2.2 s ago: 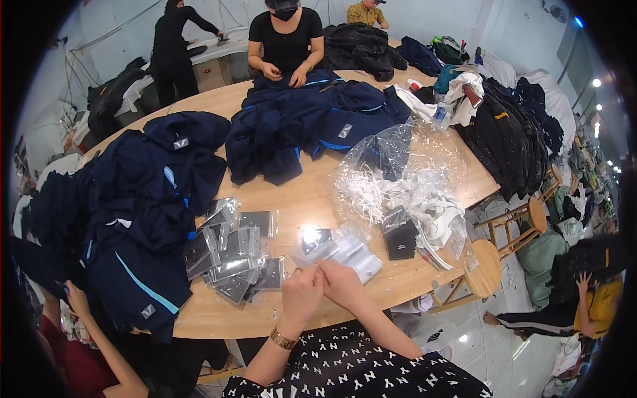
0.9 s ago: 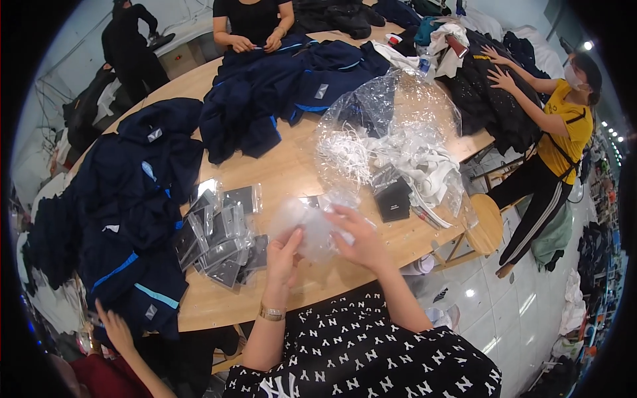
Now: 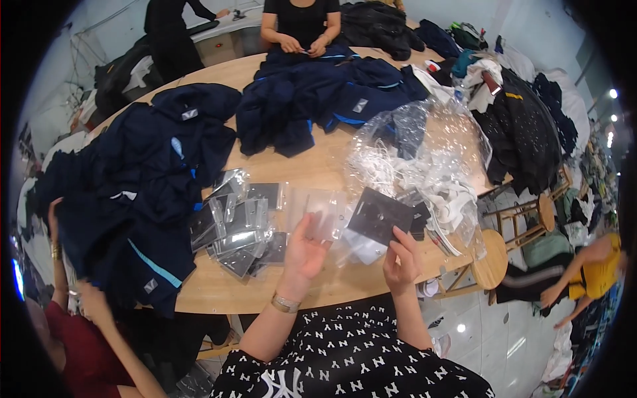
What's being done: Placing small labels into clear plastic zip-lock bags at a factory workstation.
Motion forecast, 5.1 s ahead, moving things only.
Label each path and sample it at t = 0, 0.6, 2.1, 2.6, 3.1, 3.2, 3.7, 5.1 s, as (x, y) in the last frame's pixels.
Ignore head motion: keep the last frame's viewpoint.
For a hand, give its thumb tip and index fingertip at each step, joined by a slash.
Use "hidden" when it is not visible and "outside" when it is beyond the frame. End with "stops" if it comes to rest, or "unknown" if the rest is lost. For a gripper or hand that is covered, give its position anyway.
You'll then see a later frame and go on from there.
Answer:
small clear zip-lock bag: (317, 213) (292, 207) (301, 208) (303, 208) (284, 213) (285, 206) (298, 213) (323, 218)
black card label: (380, 217) (354, 221) (362, 229) (365, 232) (345, 236) (341, 239) (340, 255) (326, 242)
left hand: (306, 216)/(313, 213) (289, 214)/(295, 212) (316, 225)/(327, 223) (325, 234)/(327, 233) (326, 235)/(327, 228) (317, 229)/(319, 221) (326, 238)/(328, 231) (323, 235)/(335, 221)
right hand: (394, 243)/(395, 243) (369, 243)/(393, 217) (370, 232)/(400, 201) (375, 233)/(400, 207) (359, 236)/(391, 195) (353, 241)/(374, 194) (384, 241)/(338, 232) (360, 230)/(342, 246)

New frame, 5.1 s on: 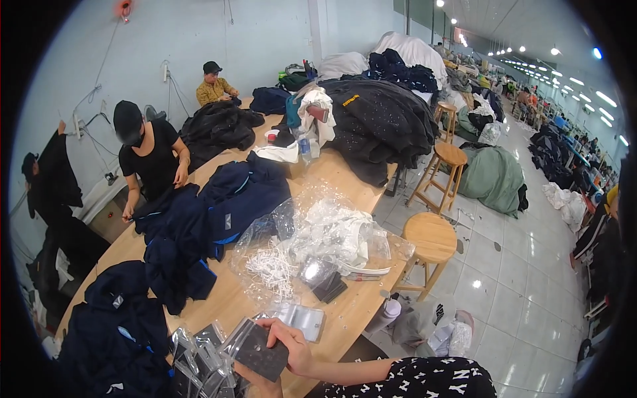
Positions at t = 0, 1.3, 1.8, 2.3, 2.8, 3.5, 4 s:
small clear zip-lock bag: (242, 338) (218, 336) (236, 328) (235, 329) (234, 333) (229, 338) (228, 331)
black card label: (261, 351) (241, 346) (239, 332) (238, 330) (232, 331) (227, 336) (225, 330)
left hand: (249, 351)/(253, 334) (256, 353)/(252, 351) (262, 355)/(258, 343) (252, 358)/(250, 347) (252, 355)/(258, 352) (260, 353)/(255, 346) (254, 350)/(253, 346)
right hand: (275, 329)/(272, 348) (270, 359)/(251, 348) (262, 356)/(243, 330) (258, 350)/(242, 330) (266, 343)/(249, 331) (257, 343)/(259, 346) (264, 334)/(268, 338)

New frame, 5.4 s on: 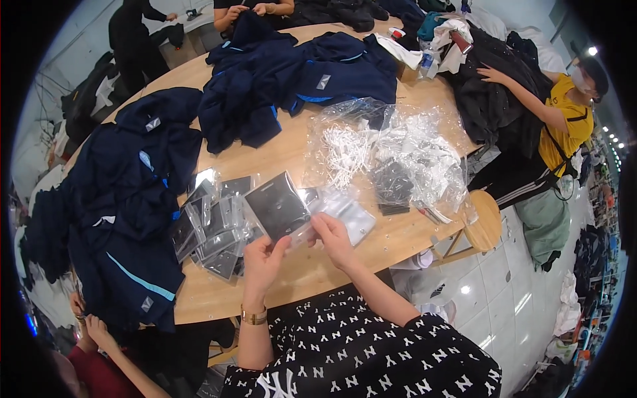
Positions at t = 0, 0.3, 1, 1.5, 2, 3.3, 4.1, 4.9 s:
small clear zip-lock bag: (280, 209) (245, 212) (245, 178) stops
black card label: (278, 206) (243, 211) (245, 178) stops
small clear zip-lock bag: (344, 215) (319, 211) (315, 229) (297, 202) (295, 220) (315, 210) (299, 212) (312, 202)
left hand: (286, 239)/(285, 247) (263, 234)/(263, 243) (317, 234)/(309, 227) (277, 221)/(279, 217) (314, 232)/(303, 232) (307, 224)/(304, 227) (322, 233)/(313, 235) (320, 233)/(305, 240)
right hand: (313, 219)/(307, 232) (314, 220)/(312, 223) (315, 236)/(315, 222) (320, 218)/(324, 202) (316, 228)/(308, 227) (318, 229)/(313, 225) (325, 227)/(318, 210) (334, 216)/(327, 200)

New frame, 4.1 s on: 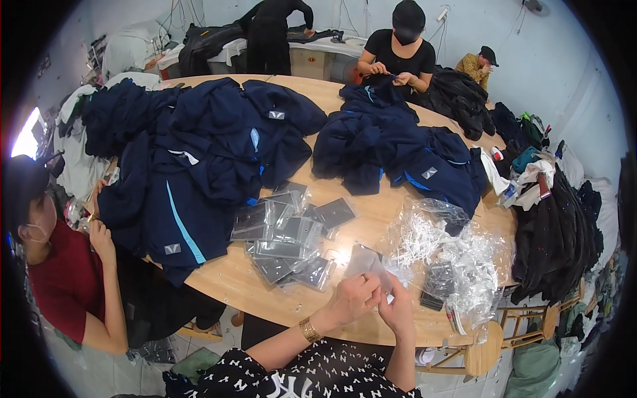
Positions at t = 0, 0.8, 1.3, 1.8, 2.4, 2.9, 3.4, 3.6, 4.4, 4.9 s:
small clear zip-lock bag: (368, 267) (379, 264) (362, 270) (342, 264) (337, 258) (328, 247) (324, 248) (327, 249) (337, 246) (343, 249)
black card label: (436, 287) (436, 287) (436, 287) (436, 287) (436, 287) (429, 295) (373, 301) (374, 283) (376, 283) (367, 298)
large crumpled clear plastic bag: (448, 259) (448, 259) (448, 259) (448, 259) (450, 259) (438, 278) stops
left hand: (379, 292)/(371, 290) (374, 291)/(359, 290) (353, 271)/(356, 269) (333, 255)/(334, 256) (327, 249)/(330, 251) (317, 240)/(322, 243) (311, 239)/(315, 245) (316, 242)/(318, 248) (339, 252)/(343, 250) (354, 257)/(358, 256)
right hand: (382, 288)/(383, 273) (389, 284)/(391, 269) (379, 290)/(374, 279) (430, 288)/(451, 284) (446, 300)/(446, 301) (435, 308)/(433, 308) (387, 307)/(384, 301) (383, 309)/(388, 294) (378, 309)/(410, 290) (378, 298)/(384, 281)

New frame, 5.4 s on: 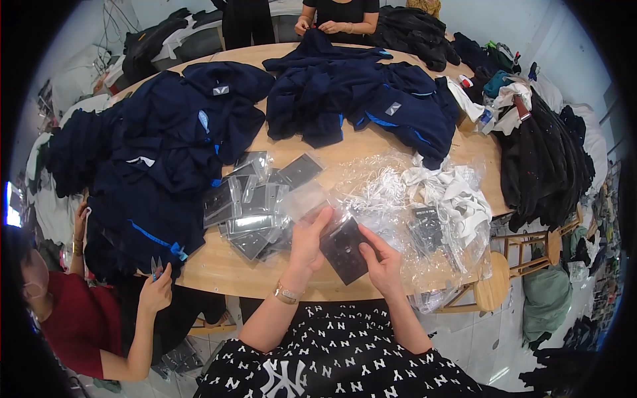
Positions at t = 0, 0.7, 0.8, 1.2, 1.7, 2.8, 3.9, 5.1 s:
small clear zip-lock bag: (314, 207) (312, 202) (312, 203) (338, 178) (333, 185) (338, 202) (344, 198) (342, 183)
black card label: (347, 251) (352, 250) (351, 246) (370, 227) (360, 233) (366, 243) (363, 234) (364, 216)
left hand: (328, 210)/(332, 207) (336, 212)/(339, 212) (337, 213)/(339, 211) (336, 224)/(343, 220) (343, 230)/(335, 218) (350, 245)/(352, 227) (348, 246)/(353, 230) (350, 244)/(348, 227)
right hand: (362, 246)/(361, 227) (362, 242)/(358, 224) (360, 239)/(358, 220) (382, 218)/(389, 202) (378, 222)/(375, 210) (388, 230)/(390, 213) (398, 245)/(394, 194) (374, 240)/(386, 205)

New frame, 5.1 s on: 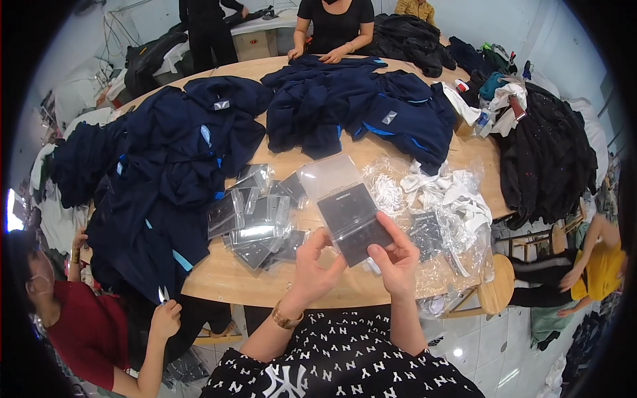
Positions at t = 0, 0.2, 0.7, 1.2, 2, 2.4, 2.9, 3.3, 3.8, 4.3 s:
small clear zip-lock bag: (337, 193) (340, 194) (349, 188) (366, 195) (351, 216) (352, 214) (342, 218) (338, 216) (329, 218) (249, 204)
black card label: (355, 224) (353, 220) (350, 222) (363, 227) (351, 216) (351, 211) (341, 215) (337, 212) (328, 215) (248, 202)
large crumpled clear plastic bag: (423, 227) (423, 227) (423, 227) (423, 227) (423, 227) (423, 227) (423, 227) (423, 227) (423, 227) (442, 216)
left hand: (347, 251)/(346, 235) (348, 244)/(346, 227) (343, 243)/(346, 225) (352, 251)/(354, 233) (361, 259)/(362, 244) (352, 252)/(357, 243) (348, 249)/(350, 241) (341, 247)/(342, 246) (331, 252)/(333, 256) (264, 220)/(266, 228)
right hand: (370, 247)/(381, 213) (366, 247)/(377, 213) (354, 259)/(373, 213) (349, 267)/(379, 215) (370, 240)/(385, 213) (365, 244)/(385, 209) (365, 241)/(363, 243) (356, 242)/(357, 245) (350, 241)/(346, 245) (413, 220)/(410, 206)

